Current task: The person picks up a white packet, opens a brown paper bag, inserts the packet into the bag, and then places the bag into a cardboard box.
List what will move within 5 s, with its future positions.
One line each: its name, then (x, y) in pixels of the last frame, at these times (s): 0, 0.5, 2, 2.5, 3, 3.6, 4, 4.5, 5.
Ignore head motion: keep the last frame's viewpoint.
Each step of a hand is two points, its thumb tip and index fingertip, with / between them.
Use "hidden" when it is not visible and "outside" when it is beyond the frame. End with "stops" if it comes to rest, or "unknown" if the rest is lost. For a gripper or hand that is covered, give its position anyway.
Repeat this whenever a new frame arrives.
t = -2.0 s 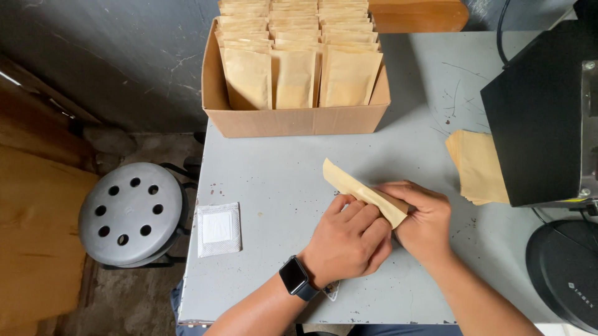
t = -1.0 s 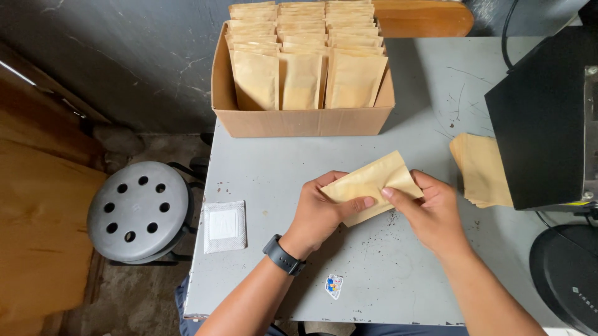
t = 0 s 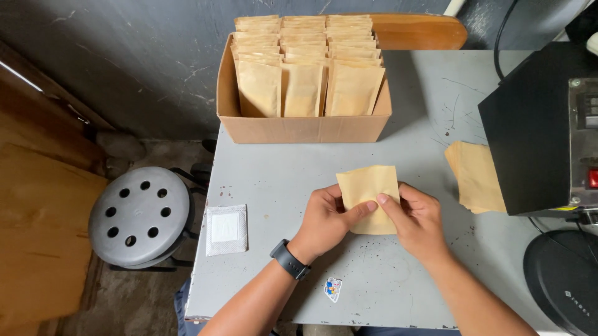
brown paper bag: (370, 199) (381, 197) (375, 209) (368, 217) (424, 136) (346, 100) (338, 96) (352, 94) (352, 94)
left hand: (384, 201)/(375, 201) (389, 212)/(381, 208) (377, 224)/(379, 224) (365, 205)/(355, 223) (354, 194)/(352, 206) (366, 213)/(363, 214) (366, 214)/(364, 213) (362, 213)/(355, 210) (368, 206)/(361, 203)
right hand: (385, 197)/(386, 213) (402, 185)/(398, 196) (383, 200)/(399, 223) (384, 202)/(406, 224) (428, 151)/(434, 137) (356, 107)/(365, 77) (341, 100)/(355, 75) (236, 235)/(241, 209) (223, 257)/(234, 215)

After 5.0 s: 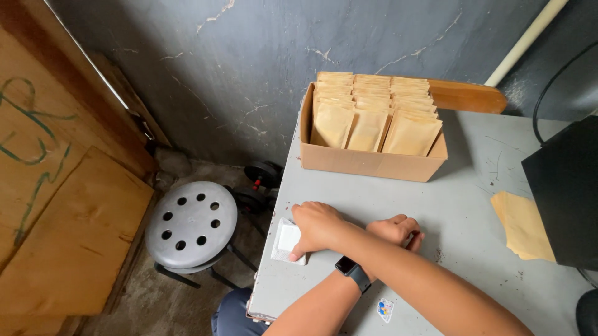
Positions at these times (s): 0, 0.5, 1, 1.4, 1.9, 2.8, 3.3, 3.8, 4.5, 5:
white packet: (291, 241) (369, 199) (418, 200) (408, 194) (416, 211) (416, 225) (420, 207) (440, 198) (460, 194) (459, 198)
left hand: (420, 235)/(414, 232) (420, 233)/(407, 229) (412, 214)/(408, 219) (400, 205)/(400, 217) (406, 208)/(400, 228) (396, 204)/(394, 228) (404, 205)/(391, 228) (406, 208)/(400, 232) (416, 216)/(401, 232) (418, 219)/(405, 231)
right hand: (292, 260)/(302, 226) (373, 208)/(381, 180) (409, 209)/(410, 201) (408, 214)/(410, 216) (418, 209)/(409, 219) (416, 210)/(410, 223) (407, 208)/(406, 207) (420, 200)/(419, 200) (433, 212)/(442, 189) (486, 211)/(512, 211)

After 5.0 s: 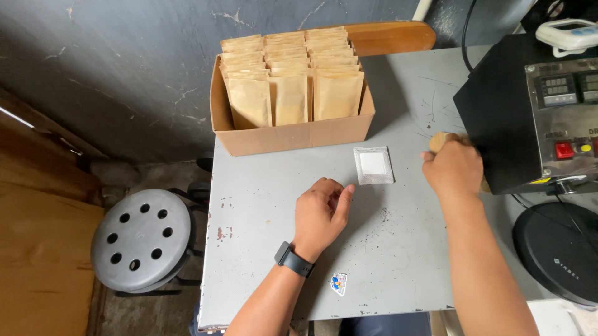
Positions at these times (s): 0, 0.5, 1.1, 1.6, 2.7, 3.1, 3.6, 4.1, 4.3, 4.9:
brown paper bag: (441, 143) (440, 147) (434, 146) (377, 149) (315, 177) (311, 164) (306, 167) stops
left hand: (351, 186)/(342, 201) (349, 191)/(343, 202) (350, 192)/(343, 202) (348, 190)/(341, 201) (312, 168)/(313, 172) (310, 169)/(314, 173) (338, 178)/(332, 184) (340, 178)/(336, 189) stops
right hand: (426, 155)/(450, 150) (432, 162)/(445, 152) (438, 164)/(439, 155) (438, 132)/(432, 128) (361, 171)/(360, 157) (367, 157)/(374, 147) (340, 187)/(335, 180) (345, 190)/(339, 181) (345, 190)/(340, 184) (345, 190)/(344, 195)

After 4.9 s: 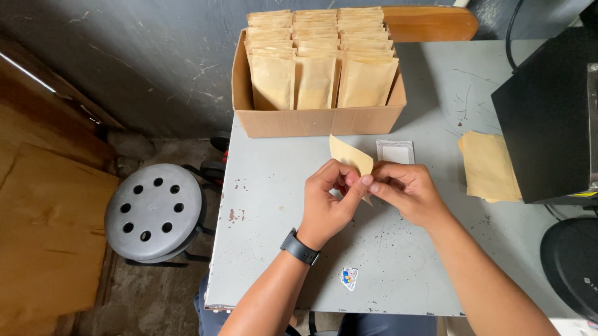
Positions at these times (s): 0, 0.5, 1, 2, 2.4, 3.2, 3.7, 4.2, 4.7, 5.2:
brown paper bag: (352, 160) (351, 159) (351, 160) (352, 159) (351, 158) (339, 161) (340, 161) (330, 162) (327, 161) (340, 162)
left hand: (368, 176)/(357, 185) (368, 176)/(357, 186) (366, 176)/(358, 185) (364, 175)/(361, 181) (365, 176)/(361, 177) (367, 176)/(359, 181) (364, 172)/(358, 175) (362, 176)/(360, 183) (357, 177)/(356, 187) (360, 184)/(353, 195)
right hand: (369, 184)/(366, 189) (366, 187)/(363, 184) (366, 190)/(362, 183) (361, 192)/(363, 189) (356, 199)/(359, 189) (368, 189)/(357, 176) (373, 187)/(362, 171) (370, 184)/(358, 170) stops

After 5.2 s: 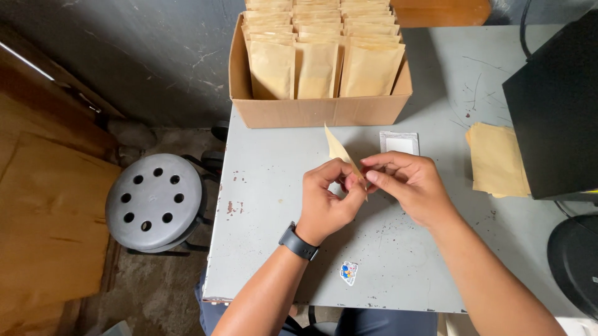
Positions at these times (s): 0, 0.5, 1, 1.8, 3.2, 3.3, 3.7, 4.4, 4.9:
brown paper bag: (342, 155) (335, 153) (331, 153) (341, 150) (317, 163) (311, 163) (306, 169) (310, 175) (312, 173)
left hand: (362, 178)/(355, 190) (368, 176)/(365, 186) (367, 172)/(362, 184) (358, 173)/(355, 179) (320, 161)/(299, 133) (316, 164)/(300, 130) (319, 168)/(268, 133) (308, 171)/(277, 133) (316, 175)/(294, 122)
right hand: (369, 176)/(362, 164) (368, 177)/(362, 166) (370, 172)/(363, 167) (375, 168)/(365, 158) (363, 176)/(356, 184) (357, 180)/(352, 190) (349, 195)/(342, 197) (340, 200)/(342, 207) (333, 216)/(335, 211)

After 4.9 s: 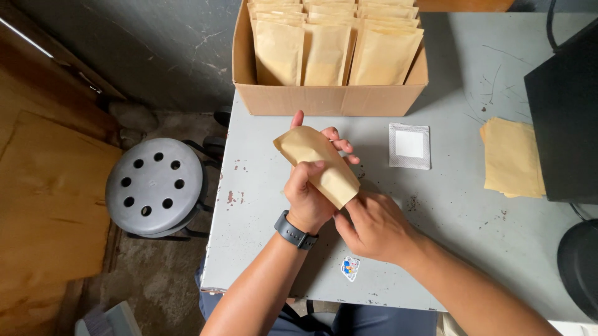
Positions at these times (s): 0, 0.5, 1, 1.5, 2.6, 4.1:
white packet: (409, 146) (409, 146) (406, 145) (382, 158) (364, 174) (360, 173)
brown paper bag: (318, 165) (310, 157) (295, 152) (288, 152) (302, 159) (309, 160)
left hand: (323, 168)/(301, 111) (316, 148)/(288, 115) (294, 135)/(261, 117) (287, 138)/(254, 117) (309, 164)/(300, 122) (315, 163)/(315, 127)
right hand: (338, 211)/(340, 206) (345, 210)/(340, 186) (393, 158)/(428, 144) (389, 160)/(392, 138) (366, 171)/(360, 162) (364, 168)/(360, 158)

